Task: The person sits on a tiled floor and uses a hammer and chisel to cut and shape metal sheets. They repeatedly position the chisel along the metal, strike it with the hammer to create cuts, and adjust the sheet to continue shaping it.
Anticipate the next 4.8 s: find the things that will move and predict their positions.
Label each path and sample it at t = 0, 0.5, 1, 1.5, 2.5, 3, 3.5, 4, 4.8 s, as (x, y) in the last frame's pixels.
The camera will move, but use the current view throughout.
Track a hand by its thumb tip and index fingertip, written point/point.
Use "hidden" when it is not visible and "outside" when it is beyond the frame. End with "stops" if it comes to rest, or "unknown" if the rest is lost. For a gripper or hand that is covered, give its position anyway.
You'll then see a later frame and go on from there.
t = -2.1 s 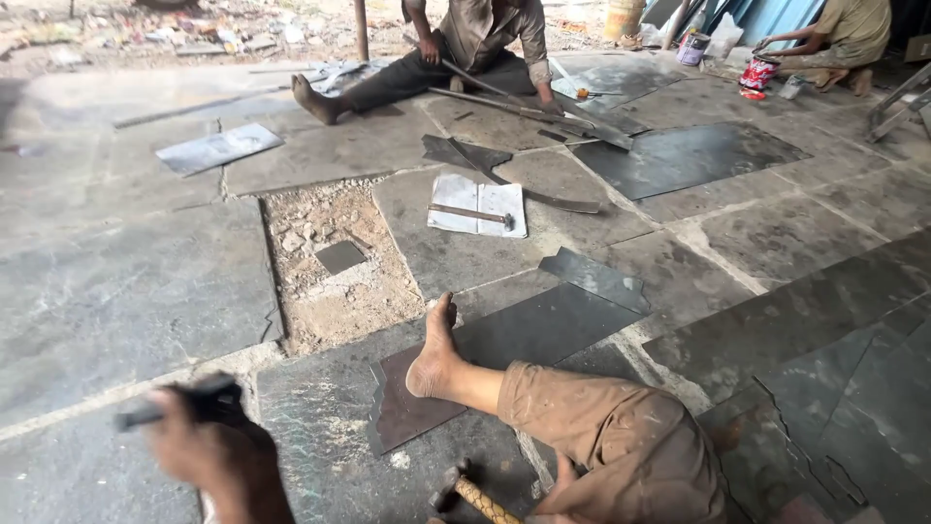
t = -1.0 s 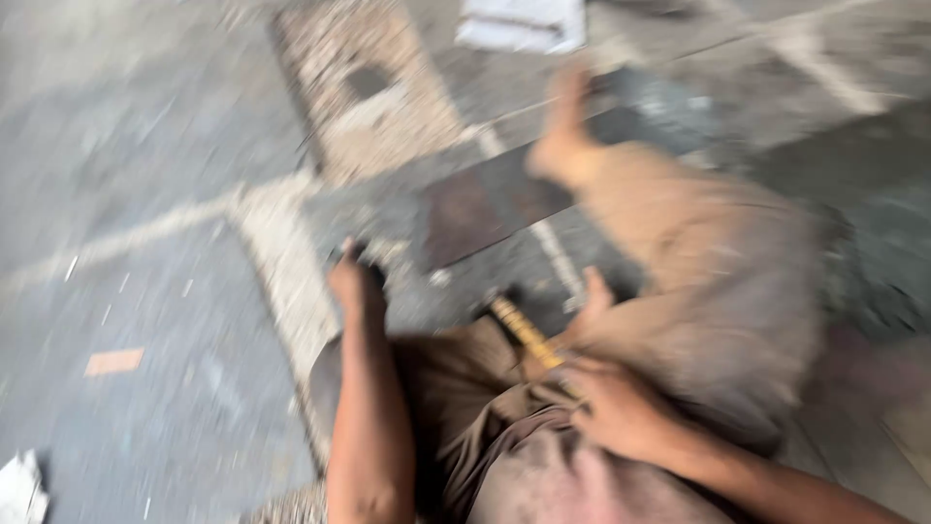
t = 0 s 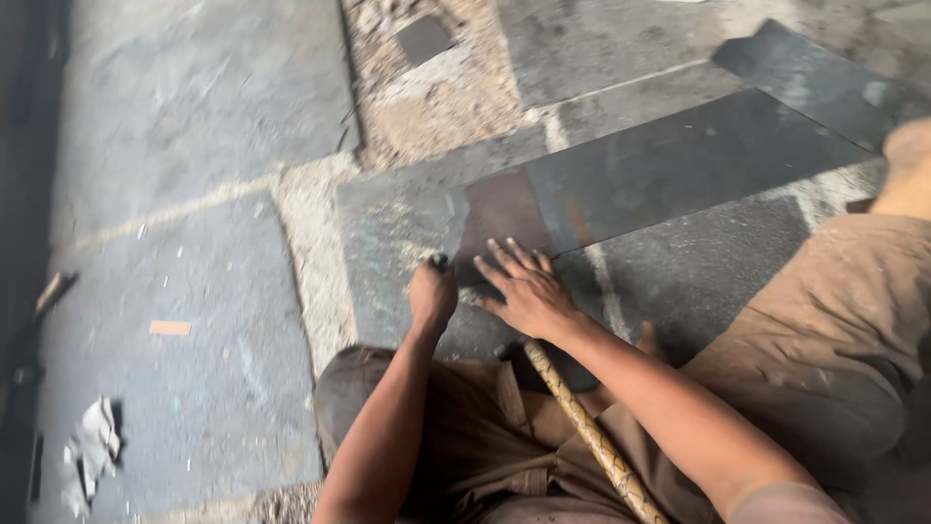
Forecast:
ball-peen hammer with yellow patterned handle: (582, 422) (582, 422) (582, 422) (582, 422) (582, 422) (582, 422) (572, 406) (594, 441) (594, 441)
dark steel punch chisel: (436, 263) (426, 254) (405, 249) (411, 234) (213, 285) (302, 258) hidden hidden hidden
rust-brown notched metal template: (502, 221) (581, 226) (724, 272) (714, 265) (719, 265) (719, 265) (719, 265) (716, 293) (618, 265)
long shiny metal sheet: (655, 167) (628, 176) (607, 187) (588, 181) (447, 224) (336, 279) (339, 272) (373, 286) (399, 302)
left hand: (452, 261)/(441, 262) (437, 244)/(444, 250) (428, 233)/(433, 245) (436, 237)/(435, 218) (226, 288)/(226, 276) (299, 274)/(306, 248) (475, 260)/(484, 225) (488, 292)/(482, 255) (588, 339)/(590, 309)
right hand: (478, 304)/(481, 259) (580, 291)/(588, 260) (675, 292)/(701, 314) (690, 246)/(686, 264) (644, 244)/(642, 255) (630, 255)/(648, 250) (563, 429)/(578, 388) (713, 306)/(759, 233) (631, 268)/(685, 234)

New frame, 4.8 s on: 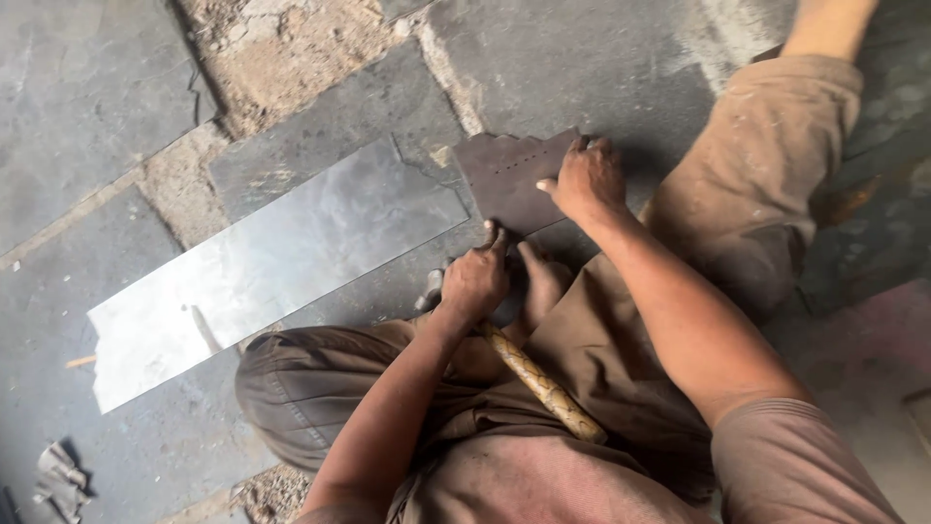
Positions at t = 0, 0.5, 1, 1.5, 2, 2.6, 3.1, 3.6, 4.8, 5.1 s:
ball-peen hammer with yellow patterned handle: (524, 370) (524, 370) (524, 370) (524, 370) (514, 348) (551, 357) stops
dark steel punch chisel: hidden (506, 245) (321, 261) (247, 266) (336, 225) hidden hidden (336, 228) (316, 226) (319, 227)
rust-brown notched metal template: (516, 179) (503, 184) (380, 261) (287, 238) (371, 199) (367, 205) (348, 177) (348, 180) (358, 178) (358, 179)
left hand: (503, 262)/(502, 230) (509, 257)/(495, 220) (345, 243)/(348, 255) (254, 250)/(261, 255) (353, 219)/(344, 218) (357, 277)/(338, 236) (339, 247)/(331, 209) (333, 253)/(344, 223) (343, 246)/(323, 201) (346, 247)/(325, 201)
right hand: (534, 178)/(583, 129) (525, 194)/(527, 175) (517, 258)/(524, 261) (467, 287)/(479, 270) (489, 374)/(476, 297) (450, 253)/(439, 198) (421, 209)/(412, 157) (436, 206)/(420, 172) (451, 202)/(434, 170) (449, 203)/(434, 172)

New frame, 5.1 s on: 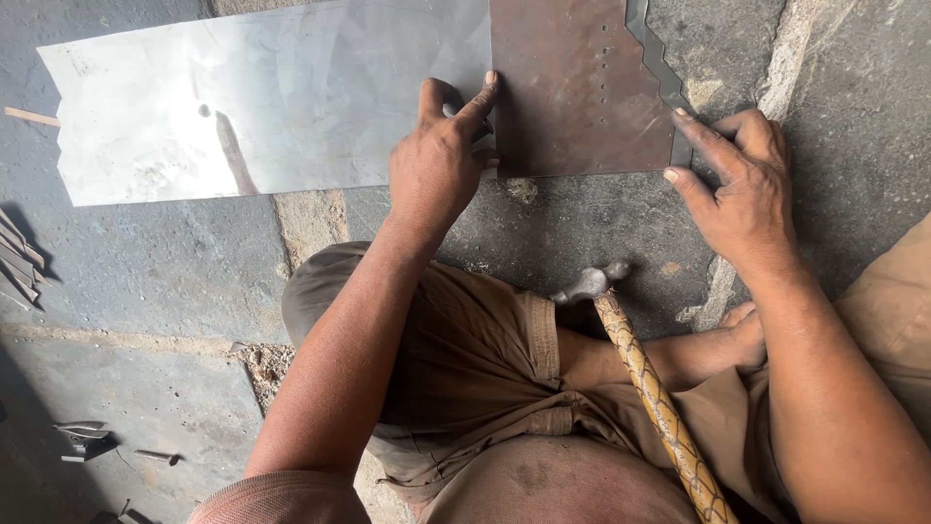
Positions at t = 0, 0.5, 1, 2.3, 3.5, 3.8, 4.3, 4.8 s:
ball-peen hammer with yellow patterned handle: (655, 399) (655, 399) (655, 399) (655, 399) (655, 399) (655, 399) (631, 429) (615, 437)
dark steel punch chisel: (465, 116) (460, 113) (459, 110) (457, 106) (473, 113) (467, 122) (472, 128) (477, 134)
rust-brown notched metal template: (576, 87) (575, 84) (576, 86) (578, 80) (579, 90) (572, 107) (550, 131) (540, 119)
left hand: (488, 163)/(495, 83) (492, 161)/(496, 87) (494, 157)/(495, 85) (493, 156)/(493, 77) (503, 171)/(498, 86) (494, 177)/(496, 99) (483, 183)/(479, 122) (482, 183)/(479, 114)
right hand: (664, 179)/(678, 124) (678, 175)/(687, 115) (674, 174)/(686, 115) (672, 172)/(684, 112) (671, 174)/(684, 116) (674, 230)/(707, 190) outside/(615, 496) outside/(582, 493)

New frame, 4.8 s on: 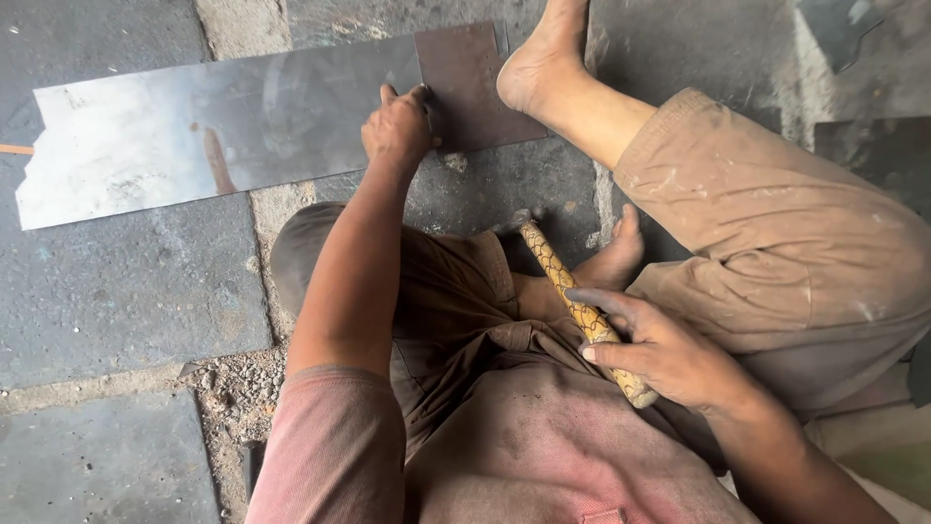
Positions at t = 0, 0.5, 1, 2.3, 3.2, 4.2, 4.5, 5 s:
ball-peen hammer with yellow patterned handle: (576, 301) (591, 273) (591, 276) (633, 267) (632, 222) (606, 177) (629, 155) (623, 154)
dark steel punch chisel: (425, 105) (427, 100) (457, 89) (452, 45) (494, 99) (517, 115) (492, 78) (489, 69)
rust-brown notched metal template: (465, 87) (477, 88) (487, 39) stops
left hand: (433, 142)/(425, 92) (435, 122)/(424, 91) (476, 79)/(468, 87) (479, 55)/(467, 44) (509, 113)/(500, 104) (515, 129)/(520, 101) (509, 85)/(501, 77) (506, 79)/(496, 70)
right hand: (586, 357)/(564, 302) (621, 317)/(597, 255) (614, 302)/(592, 257) (659, 276)/(631, 242) (645, 282)/(656, 227) (645, 210)/(654, 161) (649, 208)/(668, 156) (643, 205)/(657, 154)

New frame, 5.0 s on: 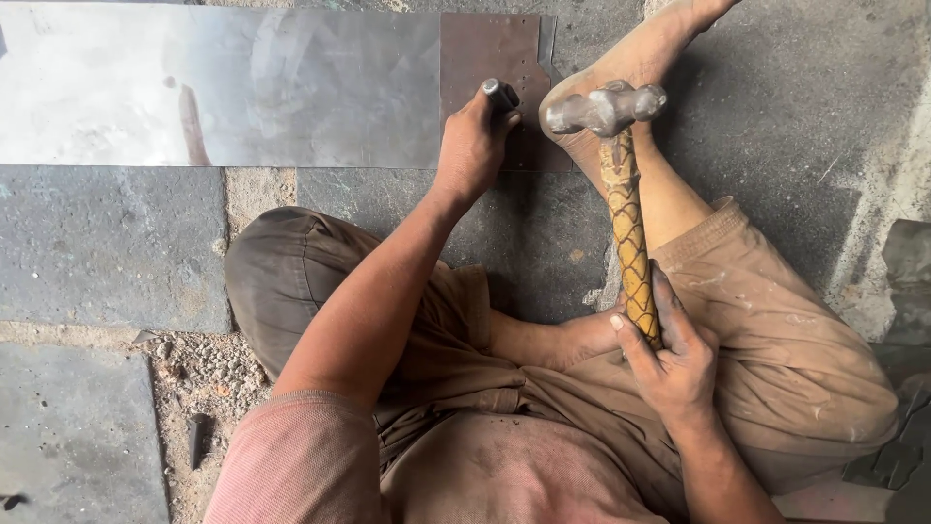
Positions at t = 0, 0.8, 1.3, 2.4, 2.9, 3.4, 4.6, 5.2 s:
ball-peen hammer with yellow patterned handle: (628, 233) (622, 214) (652, 191) (609, 194) (678, 188) (789, 197) (779, 157) (621, 154)
dark steel punch chisel: (498, 96) (533, 115) (500, 77) (523, 91) (510, 65) (523, 74) (515, 48) (540, 64)
left hand: (514, 113)/(506, 99) (513, 128)/(525, 94) (516, 94)/(509, 80) (519, 101)/(519, 74) (521, 86)/(511, 65) (524, 92)/(515, 57) (522, 70)/(515, 49) (520, 84)/(529, 48)
right hand: (623, 319)/(656, 267) (633, 283)/(664, 235) (635, 284)/(670, 234) (621, 271)/(649, 229) (662, 290)/(674, 246) (699, 289)/(701, 252) (703, 283)/(709, 249) (638, 243)/(661, 213)

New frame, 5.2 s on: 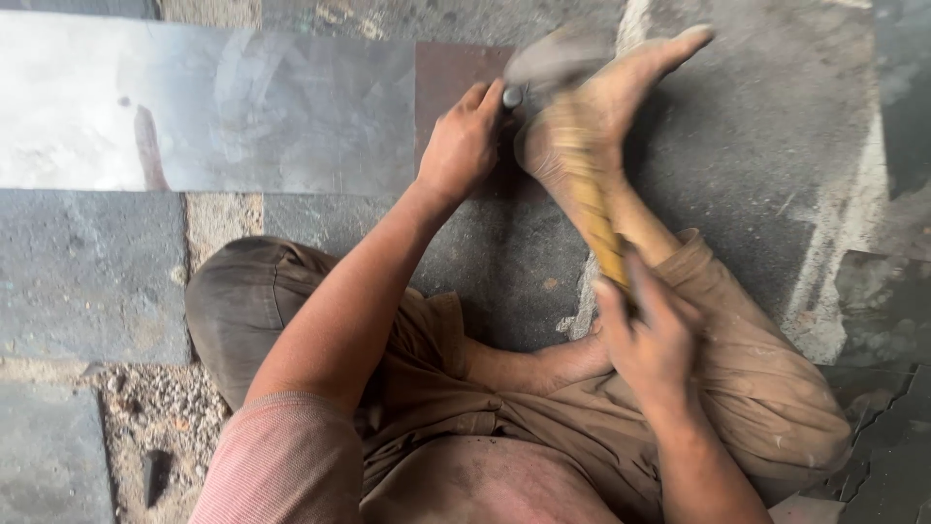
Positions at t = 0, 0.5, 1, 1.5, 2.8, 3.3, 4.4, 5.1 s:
ball-peen hammer with yellow patterned handle: (589, 196) (623, 197) (820, 226) (595, 181) (627, 139) (866, 288) (526, 345) (497, 428)
dark steel punch chisel: (511, 99) (479, 73) (489, 77) (480, 68) (470, 16) (462, 5) outside (540, 268)
rust-brown notched metal template: (454, 82) (454, 82) (454, 82) (454, 82) (454, 82) (454, 82) (454, 82) (507, 346)
left hand: (491, 117)/(500, 83) (490, 94)/(481, 80) (492, 97)/(487, 67) (487, 86)/(487, 71) (485, 35)/(476, 27) (481, 22)/(466, 13) (496, 3)/(486, 10) (552, 282)/(553, 250)
right hand: (605, 284)/(627, 254) (613, 302)/(627, 269) (695, 325)/(695, 296) (604, 279)/(631, 243) (620, 261)/(631, 229) (895, 320)/(861, 212) (518, 41)/(570, 6) (502, 501)/(517, 421)

